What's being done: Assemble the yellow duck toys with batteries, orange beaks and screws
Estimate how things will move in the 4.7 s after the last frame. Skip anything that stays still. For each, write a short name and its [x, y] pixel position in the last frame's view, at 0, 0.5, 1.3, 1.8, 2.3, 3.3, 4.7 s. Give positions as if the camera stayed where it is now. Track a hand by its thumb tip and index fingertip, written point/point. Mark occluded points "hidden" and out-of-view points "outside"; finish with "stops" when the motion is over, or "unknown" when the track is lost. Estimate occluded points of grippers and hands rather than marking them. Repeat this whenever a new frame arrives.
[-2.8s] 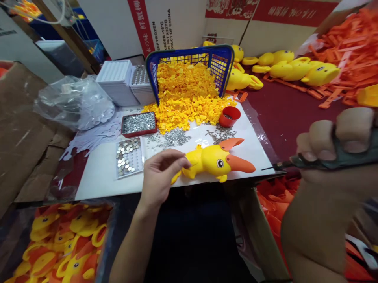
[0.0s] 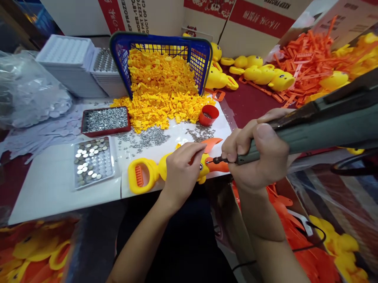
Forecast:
gray-green electric screwdriver: [316, 126] [339, 120] outside [365, 88] [363, 96] [350, 114] [340, 95]
left hand: [201, 149]/[209, 150] [202, 150]/[212, 153] [202, 151]/[207, 148] [203, 154]/[204, 151] [203, 155]/[203, 152] [214, 163]/[208, 155] [218, 161]/[207, 152]

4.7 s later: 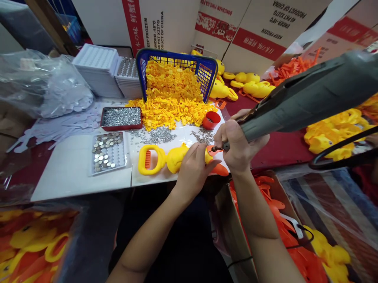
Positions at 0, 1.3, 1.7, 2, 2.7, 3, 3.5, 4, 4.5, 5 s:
yellow duck toy with orange beak: [188, 159] [179, 159] [182, 169] [183, 163] [180, 158] [181, 154] [189, 160] [190, 160] [178, 154] [176, 154]
gray-green electric screwdriver: [298, 104] [325, 117] [315, 121] [323, 128] [345, 134] [343, 135] [337, 137] [344, 140] [332, 135] [323, 132]
left hand: [220, 156]/[210, 148] [174, 163]/[192, 142] [179, 181]/[201, 164] [183, 174]/[197, 162] [185, 167]/[188, 137] [192, 164]/[196, 145] [203, 152]/[202, 151] [200, 147]/[202, 146] [183, 136]/[180, 145] [160, 138]/[161, 138]
right hand: [229, 119]/[231, 122] [284, 117]/[280, 119] [285, 122]/[281, 122] [299, 124]/[291, 127] [306, 129]/[297, 132] [306, 130]/[297, 133] [299, 136]/[295, 135] [310, 138]/[302, 138] [302, 134]/[295, 133] [298, 131]/[290, 131]

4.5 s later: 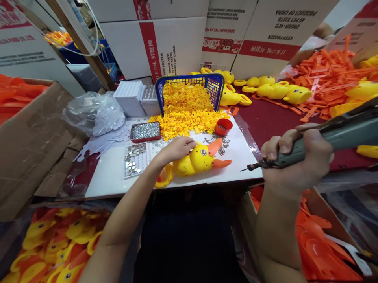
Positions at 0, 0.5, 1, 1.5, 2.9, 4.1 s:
yellow duck toy with orange beak: [193, 161] [190, 161] [190, 161] [190, 161] [191, 160] [194, 171]
gray-green electric screwdriver: [337, 134] [326, 131] [328, 137] [314, 147] [308, 161] [265, 137]
left hand: [196, 144]/[194, 153] [176, 147]/[177, 148] [174, 143]/[175, 147] [210, 179]/[207, 180] [213, 170]/[200, 143] [213, 177]/[207, 156]
right hand: [305, 134]/[301, 134] [299, 132]/[294, 132] [304, 133]/[298, 133] [305, 134]/[296, 135] [285, 149]/[288, 143] [239, 129]/[248, 127]

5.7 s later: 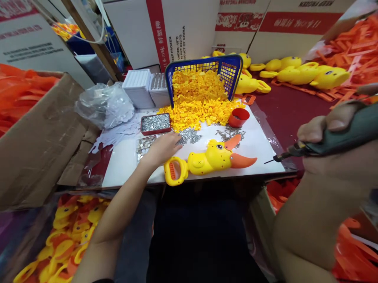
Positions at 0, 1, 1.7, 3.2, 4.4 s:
yellow duck toy with orange beak: [208, 160] [208, 160] [208, 160] [207, 163] [221, 195]
gray-green electric screwdriver: [354, 132] [375, 128] outside [333, 95] outside
left hand: [180, 144]/[180, 142] [209, 162]/[215, 159] [246, 178]/[240, 173] [243, 170]/[223, 145] [235, 213]/[220, 176]
right hand: outside/[362, 100] outside/[349, 114] unknown

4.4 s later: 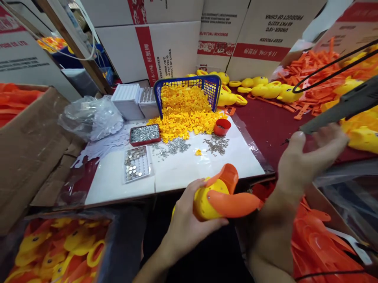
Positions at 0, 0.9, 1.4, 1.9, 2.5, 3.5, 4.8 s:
yellow duck toy with orange beak: [208, 200] [186, 221] [143, 230] [88, 241] [74, 252] [151, 207] [188, 172]
white plastic pull tab: hidden hidden hidden hidden hidden [169, 132] [214, 165]
left hand: [222, 217]/[206, 182] [166, 236]/[187, 213] unknown
right hand: [267, 132]/[254, 144] [200, 184]/[196, 199] unknown

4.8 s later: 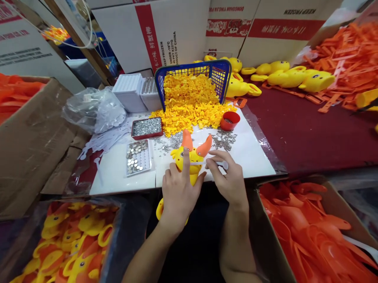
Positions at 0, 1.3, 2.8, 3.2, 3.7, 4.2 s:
yellow duck toy with orange beak: [189, 169] [187, 170] [185, 170] [134, 160] [165, 153] [177, 183]
white plastic pull tab: [217, 164] [221, 185] [205, 173] [184, 178] [157, 185] [205, 218]
left hand: [200, 171]/[184, 148] [197, 171]/[179, 152] [192, 172]/[176, 153] [120, 169]/[140, 158] [123, 164]/[136, 146] [181, 184]/[166, 162]
right hand: [207, 160]/[206, 154] [210, 171]/[202, 159] [196, 167]/[190, 160] [197, 200]/[179, 206] [219, 156]/[209, 179] [202, 171]/[202, 162]

